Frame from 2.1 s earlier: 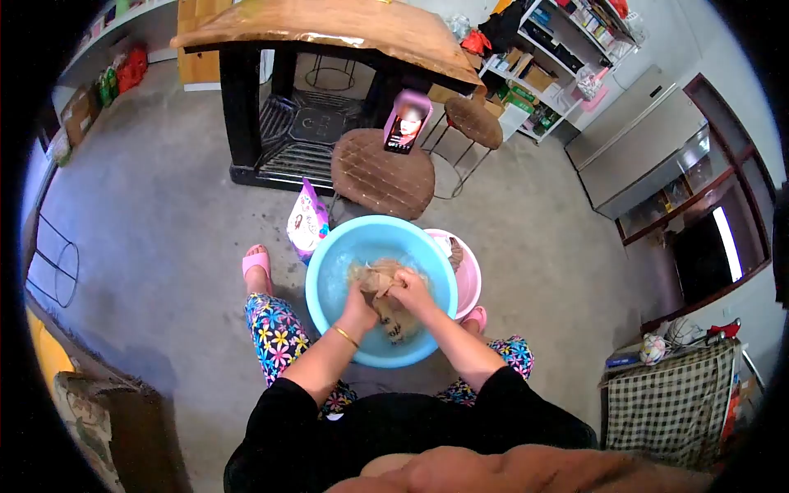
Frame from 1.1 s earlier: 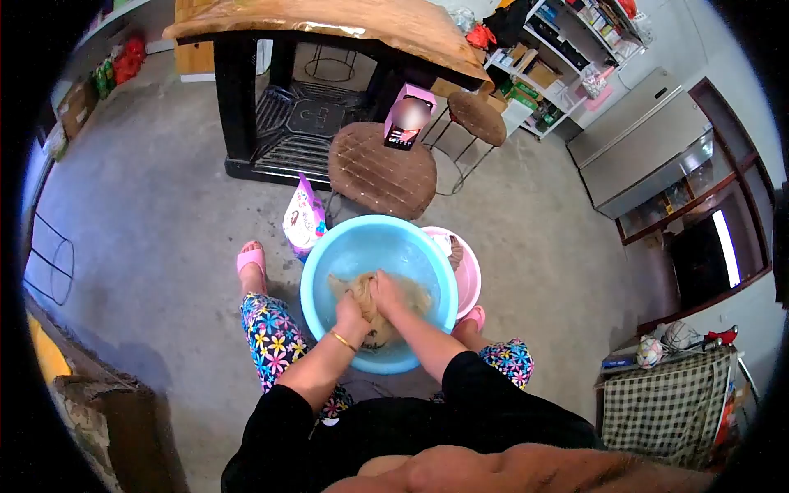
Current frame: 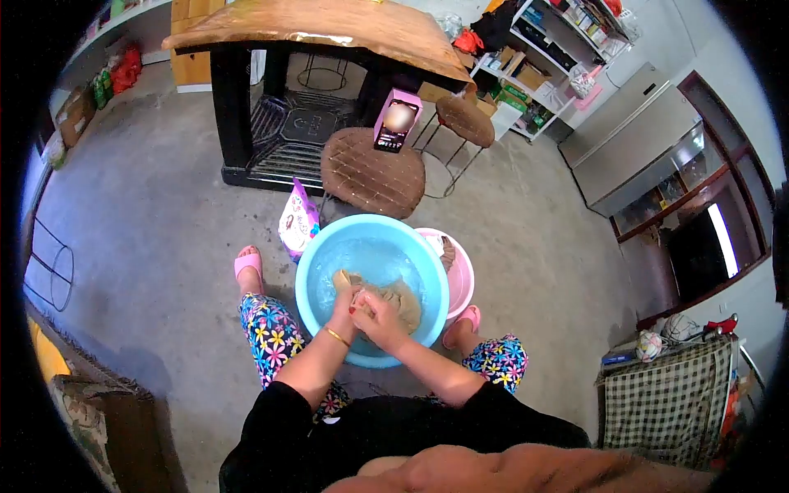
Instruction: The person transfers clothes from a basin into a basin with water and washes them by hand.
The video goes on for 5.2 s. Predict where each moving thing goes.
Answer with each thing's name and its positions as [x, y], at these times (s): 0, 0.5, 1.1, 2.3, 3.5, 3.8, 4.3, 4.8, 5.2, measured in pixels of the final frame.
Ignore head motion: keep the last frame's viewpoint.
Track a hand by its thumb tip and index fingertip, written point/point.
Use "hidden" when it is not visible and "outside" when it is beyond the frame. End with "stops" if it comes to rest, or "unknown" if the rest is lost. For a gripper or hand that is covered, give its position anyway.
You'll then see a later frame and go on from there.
tan garment with black lettering: [390, 303] [375, 298] [385, 285] [398, 296] [427, 267] [423, 273] [386, 285] [378, 280] [379, 282]
left hand: [356, 285]/[367, 287] [356, 278]/[364, 273] [350, 275]/[354, 258] [388, 291]/[386, 270] [394, 233]/[398, 228] [386, 228]/[387, 221] [381, 284]/[376, 263] [370, 293]/[371, 276] [375, 282]/[374, 267]
right hand: [355, 313]/[359, 308] [391, 267]/[389, 267] [438, 271]/[434, 255] [398, 262]/[391, 259] [479, 212]/[470, 209] [470, 232]/[462, 231] [386, 287]/[382, 267] [378, 286]/[379, 267] [376, 282]/[374, 270]

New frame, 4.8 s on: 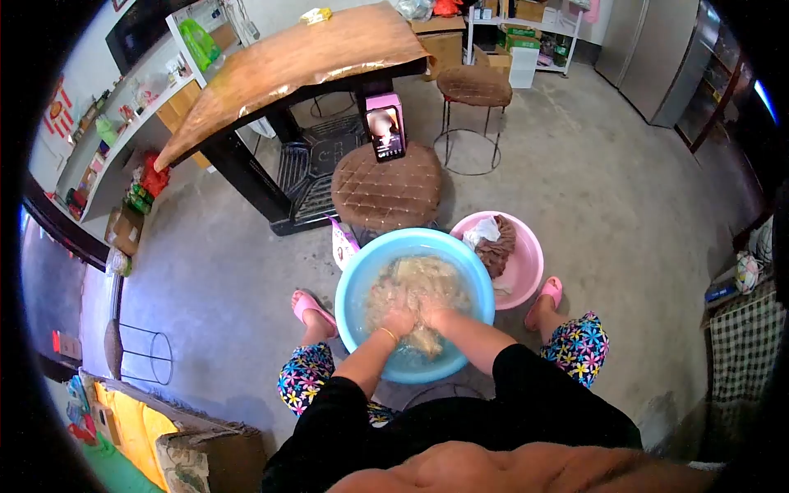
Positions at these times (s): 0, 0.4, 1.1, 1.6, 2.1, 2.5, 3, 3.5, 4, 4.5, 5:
tan garment with black lettering: [418, 299] [419, 302] [399, 277] [397, 250] [412, 303] [415, 295] [414, 296] [416, 310] [414, 320] [416, 320] [406, 331]
left hand: [415, 314]/[413, 295] [410, 306]/[407, 289] [339, 206]/[355, 200] [331, 190]/[338, 181] [385, 294]/[387, 286] [411, 318]/[402, 298] [411, 322]/[411, 298] [423, 357]/[417, 337] [378, 310]/[370, 305] [386, 327]/[384, 323] [370, 307]/[373, 295]
right hand: [416, 308]/[414, 286] [417, 301]/[413, 289] [386, 182]/[378, 197] [422, 123]/[397, 133] [419, 267]/[414, 271] [415, 310]/[408, 297] [417, 315]/[407, 301] [423, 344]/[423, 340] [439, 285]/[444, 268] [441, 289]/[442, 278] [420, 297]/[416, 287]

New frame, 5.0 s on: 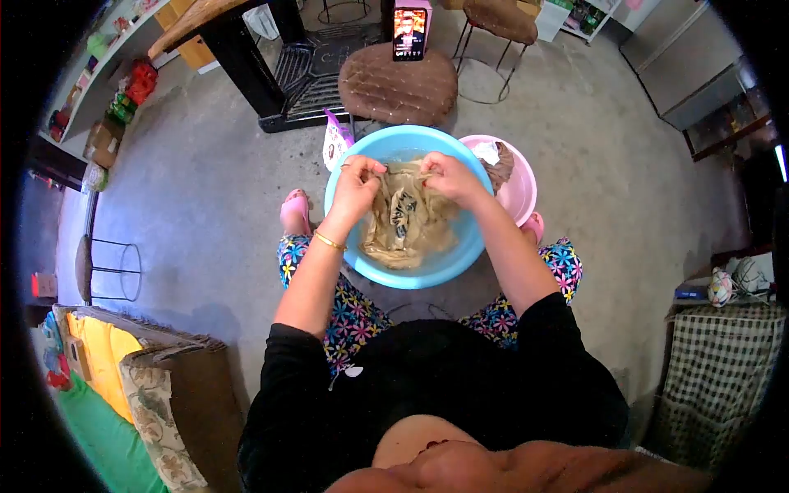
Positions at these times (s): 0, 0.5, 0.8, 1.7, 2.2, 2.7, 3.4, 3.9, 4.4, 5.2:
tan garment with black lettering: [407, 214] [394, 215] [392, 210] [393, 211] [389, 214] [385, 209] [403, 225] stops
left hand: [376, 183]/[380, 171] [382, 182]/[388, 174] [374, 182]/[379, 168] [367, 176]/[373, 166] [373, 177]/[377, 170] [374, 168]/[379, 152] [375, 178]/[377, 173] [374, 175]/[383, 172] [373, 177]/[384, 178] [369, 180]/[373, 179]
right hand: [425, 184]/[421, 173] [402, 174]/[395, 153] [417, 174]/[411, 163] [402, 179]/[402, 179] [412, 200]/[415, 189] [381, 189]/[381, 166] [386, 186]/[389, 170] [383, 203]/[380, 185] [368, 185]/[376, 188] [383, 184]/[386, 175]

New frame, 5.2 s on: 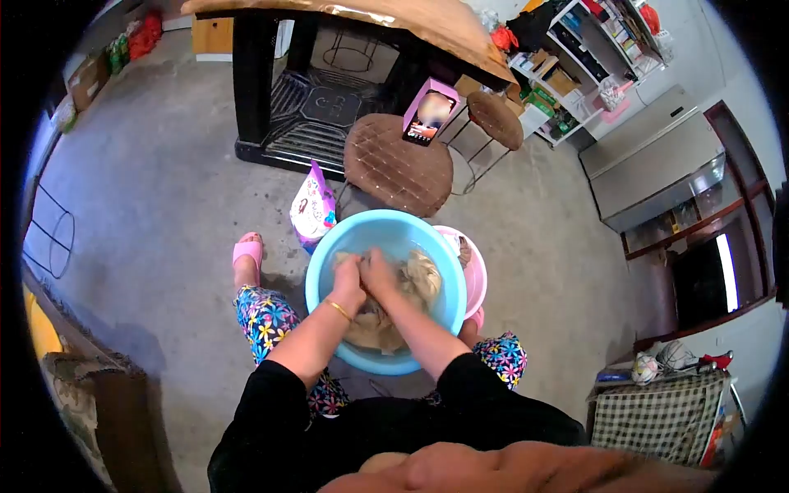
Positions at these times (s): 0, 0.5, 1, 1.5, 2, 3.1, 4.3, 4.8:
tan garment with black lettering: [382, 306] [391, 298] [379, 303] [390, 301] [398, 297] [396, 298] [396, 291] [394, 289]
left hand: [356, 255]/[359, 255] [357, 253]/[366, 259] [349, 253]/[360, 250] [357, 254]/[364, 252] [352, 253]/[360, 258] [353, 259]/[360, 258] [355, 268]/[356, 263] [359, 276]/[367, 273]
right hand: [365, 261]/[369, 253] [359, 263]/[358, 255] [369, 246]/[371, 249] [362, 264]/[363, 255] [353, 260]/[351, 248] [361, 270]/[364, 259] [370, 335]/[369, 310] [389, 299]/[383, 298]

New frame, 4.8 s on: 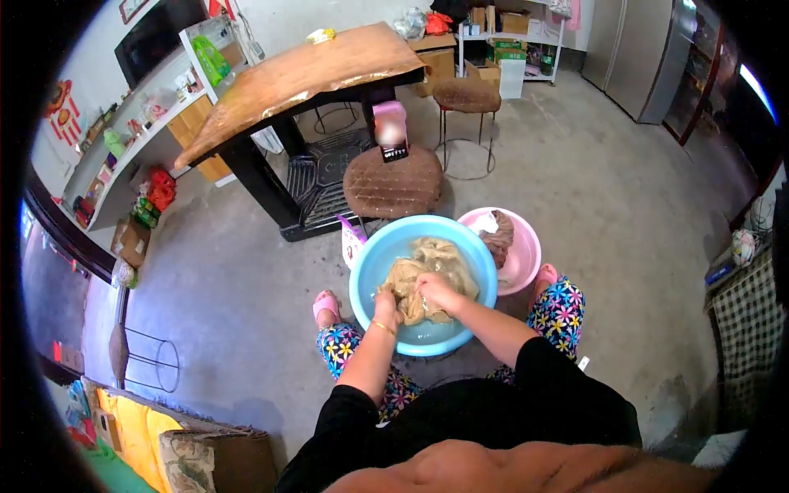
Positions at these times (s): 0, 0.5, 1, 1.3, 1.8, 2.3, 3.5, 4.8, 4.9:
tan garment with black lettering: [424, 281] [428, 278] [419, 276] [424, 279] [428, 289] [422, 297] [408, 284] [396, 285] [397, 286]
left hand: [393, 283]/[401, 279] [394, 283]/[410, 274] [397, 283]/[401, 281] [391, 282]/[395, 277] [434, 305]/[430, 295] [426, 308]/[428, 291] [405, 271]/[419, 265] [399, 270]/[413, 262] [399, 269]/[413, 262]
right hand: [420, 291]/[414, 292] [396, 282]/[397, 280] [415, 275]/[414, 250] [425, 291]/[418, 277] [434, 266]/[426, 252] [422, 265]/[427, 255] [396, 287]/[403, 282] [391, 282]/[396, 281] [391, 275]/[396, 275]

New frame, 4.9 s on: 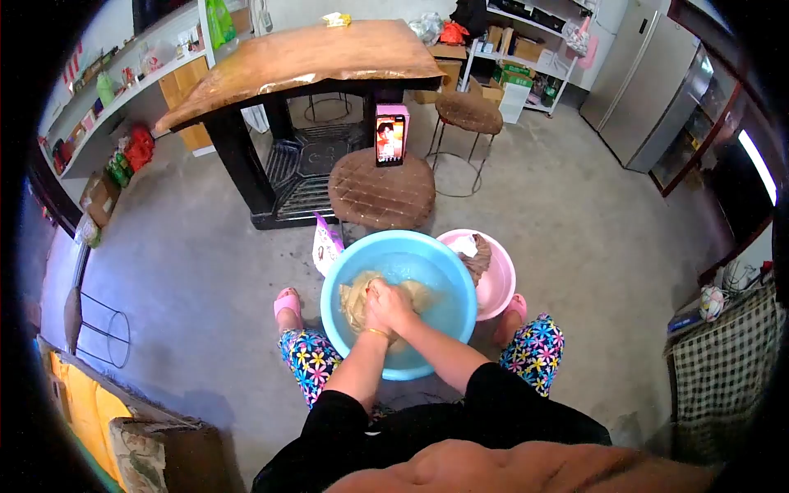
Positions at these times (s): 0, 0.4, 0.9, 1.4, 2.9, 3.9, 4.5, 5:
right hand: [371, 291]/[376, 291] [412, 279]/[412, 273] [395, 300]/[395, 275] [387, 301]/[385, 293] [391, 285]/[392, 282] [398, 278]/[403, 282] [406, 304]/[410, 285] [382, 311]/[382, 304]

